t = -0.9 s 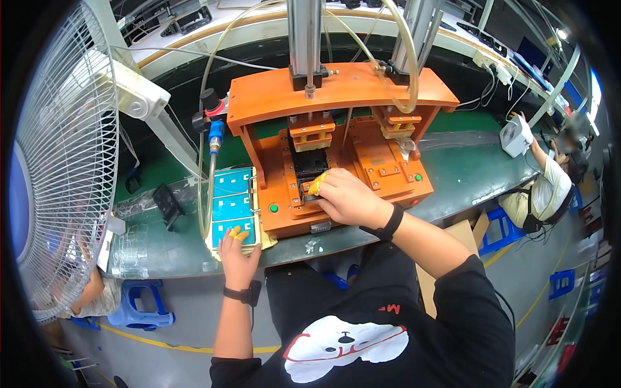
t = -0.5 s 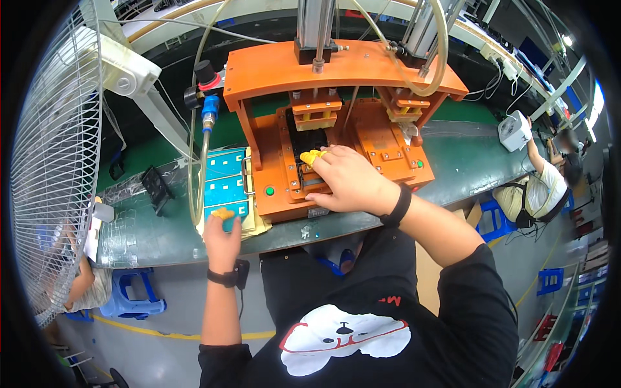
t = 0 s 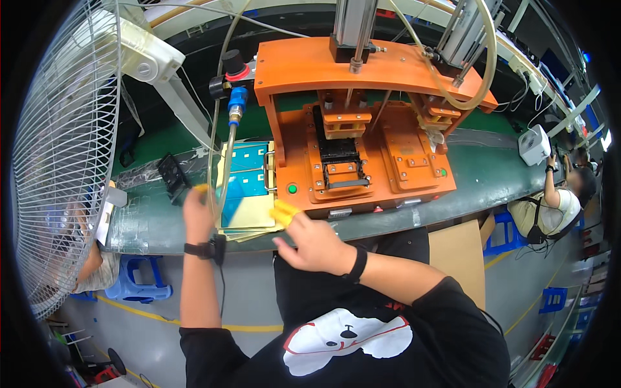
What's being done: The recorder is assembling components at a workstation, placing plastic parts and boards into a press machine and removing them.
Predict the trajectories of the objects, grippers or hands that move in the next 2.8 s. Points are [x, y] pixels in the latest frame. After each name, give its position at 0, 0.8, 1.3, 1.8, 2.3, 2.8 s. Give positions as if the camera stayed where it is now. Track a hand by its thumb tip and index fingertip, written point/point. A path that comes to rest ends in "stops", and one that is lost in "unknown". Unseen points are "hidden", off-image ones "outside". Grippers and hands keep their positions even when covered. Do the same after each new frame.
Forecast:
black plastic phone frame: [340, 155] [340, 155] [346, 154] [412, 178] [468, 155] hidden
blue adhesive film sheet: [229, 199] [218, 260] [323, 264] [323, 196] [317, 145] [321, 147]
left hand: [208, 192]/[205, 190] [196, 265]/[195, 252] [302, 265]/[306, 251] [299, 173]/[301, 162] [303, 120]/[301, 112] [305, 140]/[303, 128]
right hand: [278, 245]/[273, 215] [321, 250]/[315, 230] [354, 200]/[358, 176] [449, 185]/[452, 173] [482, 185]/[477, 182] [432, 130]/[429, 132]

